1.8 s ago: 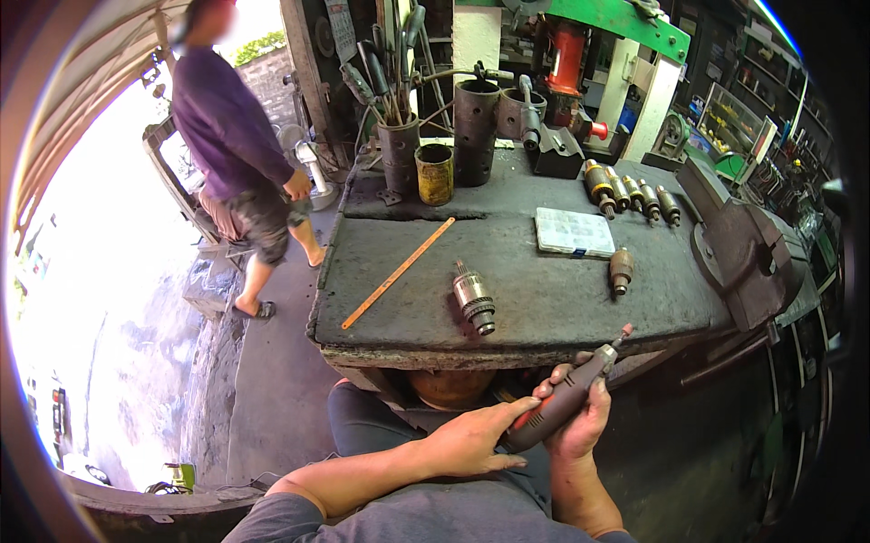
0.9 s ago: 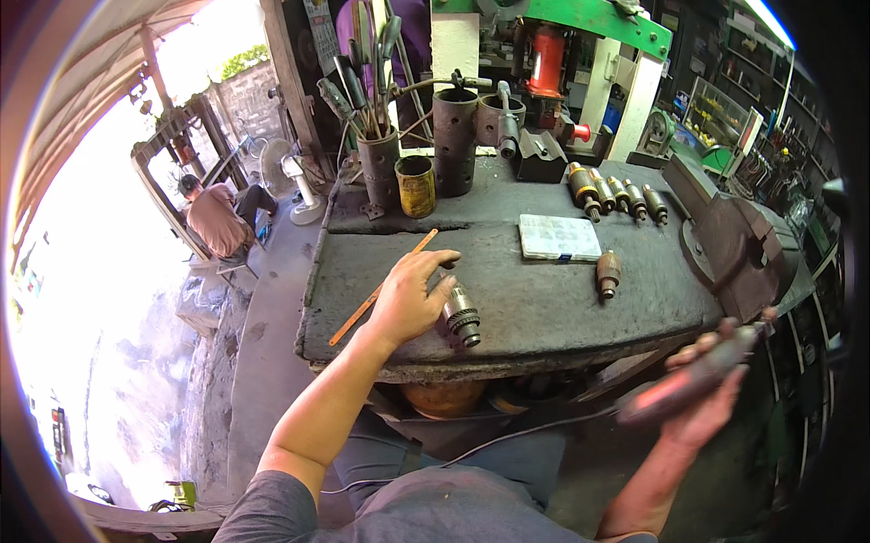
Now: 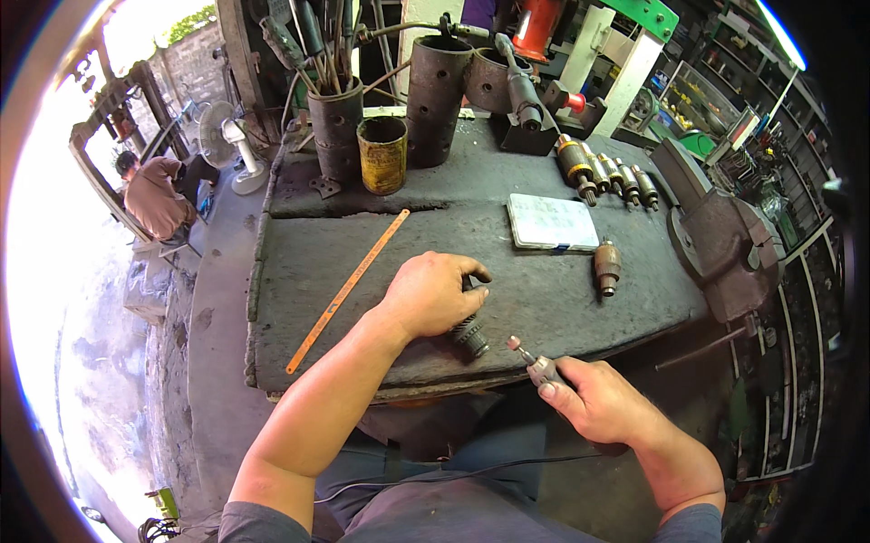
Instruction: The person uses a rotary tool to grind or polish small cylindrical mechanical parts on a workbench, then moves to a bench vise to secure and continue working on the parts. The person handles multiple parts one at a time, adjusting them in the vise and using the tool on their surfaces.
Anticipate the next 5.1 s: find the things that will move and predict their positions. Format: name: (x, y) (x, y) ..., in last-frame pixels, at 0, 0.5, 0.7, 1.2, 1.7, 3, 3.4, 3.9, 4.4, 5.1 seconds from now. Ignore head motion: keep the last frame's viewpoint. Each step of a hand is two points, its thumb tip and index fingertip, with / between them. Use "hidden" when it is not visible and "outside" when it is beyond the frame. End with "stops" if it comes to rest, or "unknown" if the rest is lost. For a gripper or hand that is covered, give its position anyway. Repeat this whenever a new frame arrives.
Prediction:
dark grey corded rotary tool: (549, 376) (537, 362) (531, 369) (522, 376) (526, 371) (519, 367) (528, 360) (523, 370) (520, 375) (522, 368)
left hand: (481, 294)/(480, 278) (488, 288)/(475, 279) (487, 286)/(472, 278) (486, 285)/(471, 279) (485, 284)/(471, 279) (484, 282)/(470, 278) (484, 283)/(469, 278) (484, 289)/(469, 281) (470, 304)/(470, 294) (469, 303)/(468, 293)
right hand: (539, 388)/(553, 388) (522, 375)/(553, 378) (517, 383)/(549, 382) (511, 388)/(543, 385) (512, 386)/(545, 383) (506, 383)/(537, 378) (509, 381)/(543, 378) (509, 389)/(541, 384) (508, 392)/(541, 387) (504, 386)/(537, 382)

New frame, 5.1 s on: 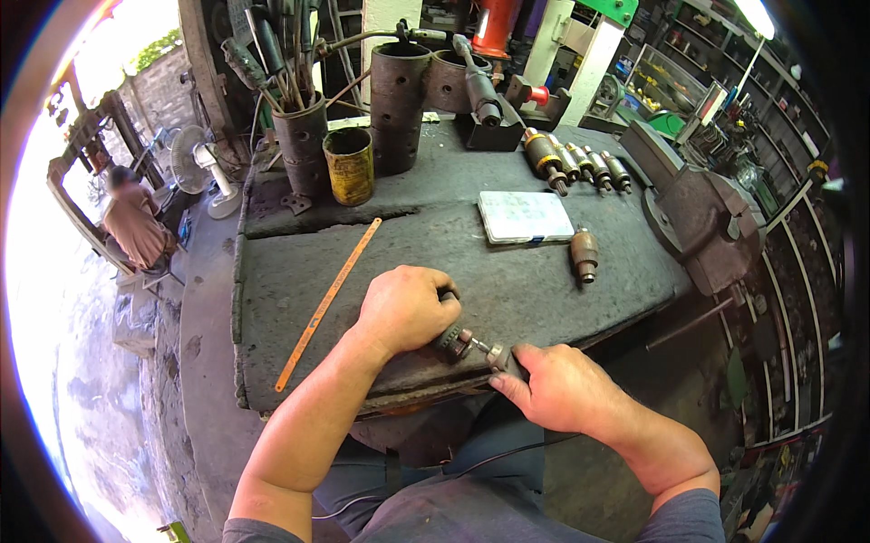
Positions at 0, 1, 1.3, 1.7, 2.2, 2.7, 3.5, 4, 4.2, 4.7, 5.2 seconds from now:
dark grey corded rotary tool: (508, 362) (503, 367) (508, 359) (508, 358) (506, 363) (504, 376) (500, 382) (504, 374) (503, 365) (495, 377) (502, 367)
right hand: (492, 382)/(526, 375) (490, 387)/(523, 377) (492, 382)/(528, 374) (492, 378)/(527, 370) (494, 385)/(528, 376) (492, 393)/(524, 381) (489, 400)/(521, 385) (490, 394)/(523, 382) stops

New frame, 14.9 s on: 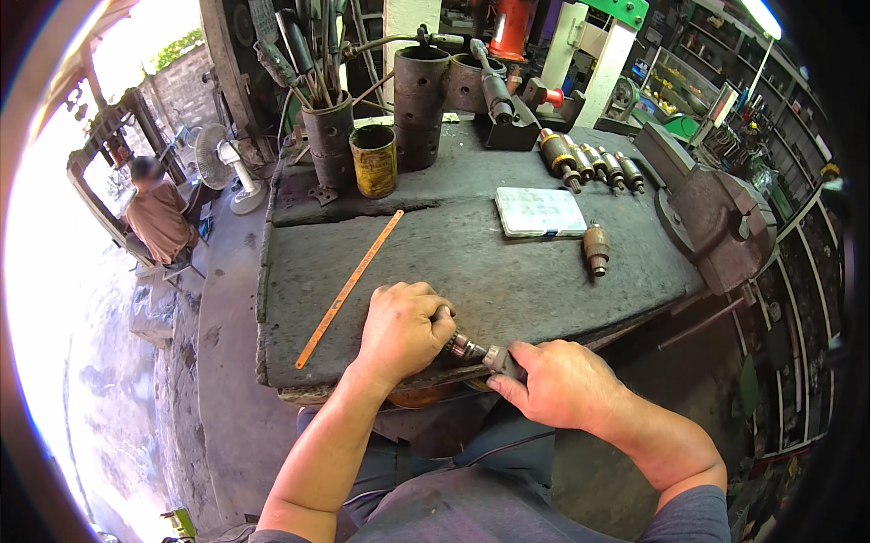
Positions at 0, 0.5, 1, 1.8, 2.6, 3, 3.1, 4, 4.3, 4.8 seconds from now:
dark grey corded rotary tool: (506, 362) (505, 370) (503, 368) (500, 369) (506, 377) (523, 354) (515, 365) (512, 353) stops
silver cylindrical armature with toothed end: (451, 341) (448, 340) (434, 342) (434, 342) (437, 340) (479, 336) (472, 334) (452, 335) stops
left hand: (443, 312)/(445, 314) (440, 317)/(444, 314) (429, 335)/(439, 320) (431, 334)/(440, 319) (437, 330)/(443, 318) (459, 316)/(450, 318) (460, 315)/(453, 313) (451, 302)/(438, 306) (448, 302)/(438, 305) (441, 305)/(434, 309)

